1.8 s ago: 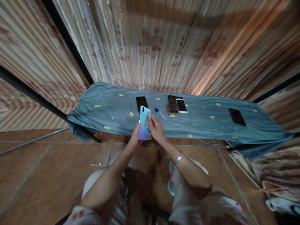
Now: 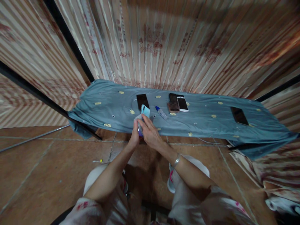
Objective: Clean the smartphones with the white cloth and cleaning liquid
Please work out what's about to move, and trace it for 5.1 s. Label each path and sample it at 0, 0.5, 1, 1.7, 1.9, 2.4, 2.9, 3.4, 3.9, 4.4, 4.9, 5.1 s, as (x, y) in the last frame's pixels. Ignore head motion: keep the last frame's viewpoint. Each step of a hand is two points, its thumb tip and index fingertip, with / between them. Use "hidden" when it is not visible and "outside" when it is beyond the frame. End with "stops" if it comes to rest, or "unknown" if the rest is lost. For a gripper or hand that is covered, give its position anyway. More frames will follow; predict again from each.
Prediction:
blue-purple gradient smartphone: (143, 121) (133, 118) (135, 116) (148, 124) (148, 125) (137, 121) (139, 124) (142, 128) (140, 125) (132, 120) (128, 118) (129, 117)
small white cloth: (138, 119) (132, 128) (138, 123) (149, 113) (148, 113) (131, 126) (138, 115) (138, 111) (143, 112) (136, 120) (135, 125) (138, 125)
left hand: (136, 120)/(144, 119) (125, 116)/(139, 119) (130, 118)/(139, 117) (144, 124)/(152, 125) (143, 125)/(150, 125) (128, 123)/(137, 120) unknown
right hand: (143, 128)/(136, 118) (139, 135)/(130, 126) (140, 129)/(137, 119) (148, 119)/(147, 110) (148, 120)/(147, 111) (137, 134)/(130, 123) (140, 122)/(135, 115) (141, 117)/(137, 108) (143, 116)/(142, 108) (137, 124)/(136, 114) (135, 127)/(135, 119) (136, 125)/(134, 119)

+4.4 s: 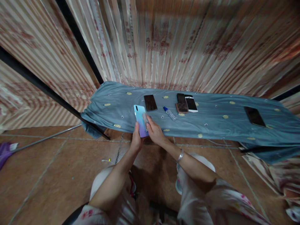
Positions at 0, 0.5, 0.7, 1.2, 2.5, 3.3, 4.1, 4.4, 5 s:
blue-purple gradient smartphone: (141, 121) (137, 118) (139, 117) (141, 119) (142, 119) hidden (146, 124) (150, 126) (154, 130)
small white cloth: (145, 120) (144, 125) (148, 125) (153, 127) (149, 137) (142, 127) (142, 128) (151, 119) (152, 116)
left hand: (137, 123)/(144, 120) (134, 121)/(142, 117) (135, 119)/(144, 117) (143, 118)/(146, 120) (149, 124)/(142, 117) unknown
right hand: (146, 124)/(145, 115) (144, 128)/(144, 119) (146, 125)/(144, 119) (150, 126)/(149, 124) (146, 135)/(144, 136) (149, 133)/(142, 125) (150, 133)/(141, 125) (157, 125)/(150, 117) (158, 123)/(152, 115)

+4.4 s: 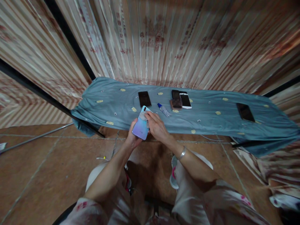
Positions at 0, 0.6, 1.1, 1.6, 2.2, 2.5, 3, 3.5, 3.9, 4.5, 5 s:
blue-purple gradient smartphone: (142, 123) (146, 127) (140, 121) (137, 118) (144, 123) (147, 127) (148, 127) (150, 129) (150, 129) (145, 126) (149, 128)
small white cloth: (143, 116) (145, 113) (132, 128) (135, 127) (145, 115) (149, 113) (153, 112) (149, 111) (148, 113) (143, 119) (149, 114)
left hand: (137, 118)/(144, 119) (142, 120)/(148, 122) (134, 119)/(143, 120) (131, 116)/(139, 116) (137, 119)/(145, 118) (140, 121)/(150, 123) (141, 121)/(152, 123) (144, 122)/(152, 124) (144, 122)/(151, 123) (140, 121)/(146, 121) (142, 123)/(150, 124)
right hand: (149, 121)/(143, 114) (150, 120)/(144, 111) (140, 135)/(131, 128) (142, 132)/(134, 125) (150, 120)/(144, 115) (153, 116)/(149, 111) (155, 115)/(150, 111) (154, 117)/(148, 110) (154, 118)/(147, 112) (149, 124)/(142, 117) (154, 118)/(148, 113)

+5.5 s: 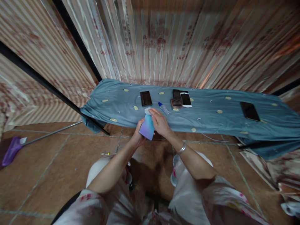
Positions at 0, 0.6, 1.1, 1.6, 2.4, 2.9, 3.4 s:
blue-purple gradient smartphone: (148, 125) (148, 127) (146, 125) (146, 123) (145, 122) (142, 120) (138, 119)
small white cloth: (148, 111) (145, 115) (142, 120) (145, 117) (147, 116) (139, 121) (135, 127)
right hand: (153, 116)/(147, 111) (152, 120)/(144, 114) (146, 126)/(138, 120) (151, 120)/(144, 114) (148, 120)/(145, 113) (144, 127)/(137, 119) (145, 132)/(134, 125)

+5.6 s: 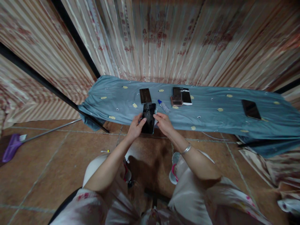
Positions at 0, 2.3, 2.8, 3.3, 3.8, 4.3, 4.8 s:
blue-purple gradient smartphone: (149, 118) hidden (153, 126) (151, 128) (151, 128) (149, 124) (147, 121)
small white cloth: hidden (148, 112) (148, 113) (146, 114) (149, 114) (153, 114) (152, 114)

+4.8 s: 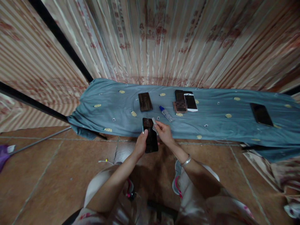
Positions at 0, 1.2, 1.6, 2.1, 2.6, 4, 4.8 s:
blue-purple gradient smartphone: (150, 135) (142, 130) (134, 128) (130, 126) (131, 128) hidden (144, 137)
small white cloth: (155, 124) (148, 127) (142, 136) (140, 138) (138, 139) (137, 133) (142, 125)
left hand: (147, 129)/(154, 132) (137, 124)/(144, 125) (126, 120)/(140, 123) (122, 122)/(135, 120) (124, 124)/(137, 122) unknown
right hand: (154, 124)/(151, 121) (148, 131)/(144, 125) (141, 137)/(138, 131) (142, 141)/(137, 135) (141, 142)/(137, 136) (140, 138)/(134, 128) (145, 128)/(141, 120)

